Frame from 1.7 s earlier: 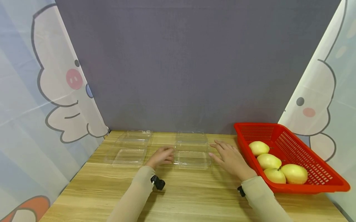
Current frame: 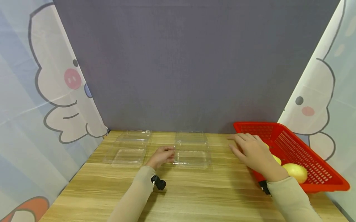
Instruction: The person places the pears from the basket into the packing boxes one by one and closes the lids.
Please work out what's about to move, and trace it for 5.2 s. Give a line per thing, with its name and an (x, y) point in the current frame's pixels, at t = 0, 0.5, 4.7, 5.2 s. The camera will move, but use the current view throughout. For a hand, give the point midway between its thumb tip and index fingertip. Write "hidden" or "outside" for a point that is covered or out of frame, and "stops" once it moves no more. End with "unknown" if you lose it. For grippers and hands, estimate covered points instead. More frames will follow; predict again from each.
yellow pear: (266, 146) (266, 146) hidden (256, 147)
right hand: (231, 144) (243, 139) unknown

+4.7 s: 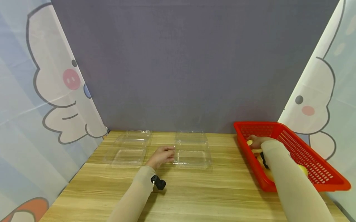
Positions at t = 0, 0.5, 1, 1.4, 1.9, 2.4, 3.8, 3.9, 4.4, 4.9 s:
yellow pear: hidden (256, 147) (255, 145) (258, 142) (257, 139) (254, 135) (235, 133) (233, 134) (223, 137) (213, 142)

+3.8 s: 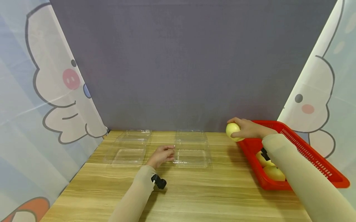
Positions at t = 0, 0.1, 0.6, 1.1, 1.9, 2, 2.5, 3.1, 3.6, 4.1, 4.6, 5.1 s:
yellow pear: (235, 132) (233, 133) (223, 136) (213, 141) (202, 145) (200, 145) (195, 148) (189, 151) (188, 152) (186, 152) (185, 154) (183, 154)
right hand: (232, 132) (231, 132) (220, 138) (210, 143) (199, 147) (197, 147) (190, 148) (185, 151) (183, 152) (182, 153) (180, 153) (179, 152)

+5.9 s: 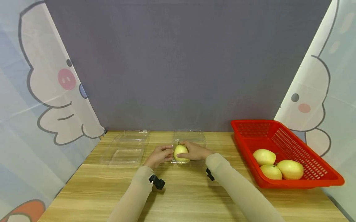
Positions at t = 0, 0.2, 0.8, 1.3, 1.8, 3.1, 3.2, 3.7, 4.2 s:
right hand: (178, 151) (178, 151) (181, 148) (183, 146) (185, 144) (218, 133) (221, 133) (240, 133) (251, 135)

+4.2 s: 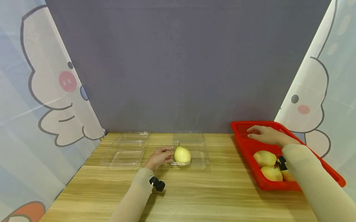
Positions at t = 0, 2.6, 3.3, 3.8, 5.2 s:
yellow pear: (265, 158) hidden (263, 156) (264, 156) (267, 151)

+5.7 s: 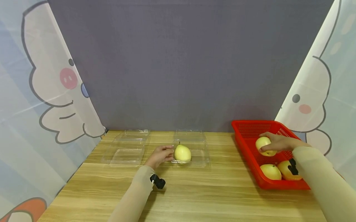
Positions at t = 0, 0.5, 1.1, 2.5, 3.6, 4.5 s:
yellow pear: (266, 146) (263, 143) (257, 141) (234, 140) (216, 142) (204, 145)
right hand: (265, 146) (261, 144) (255, 142) (231, 143) (214, 144) (202, 147)

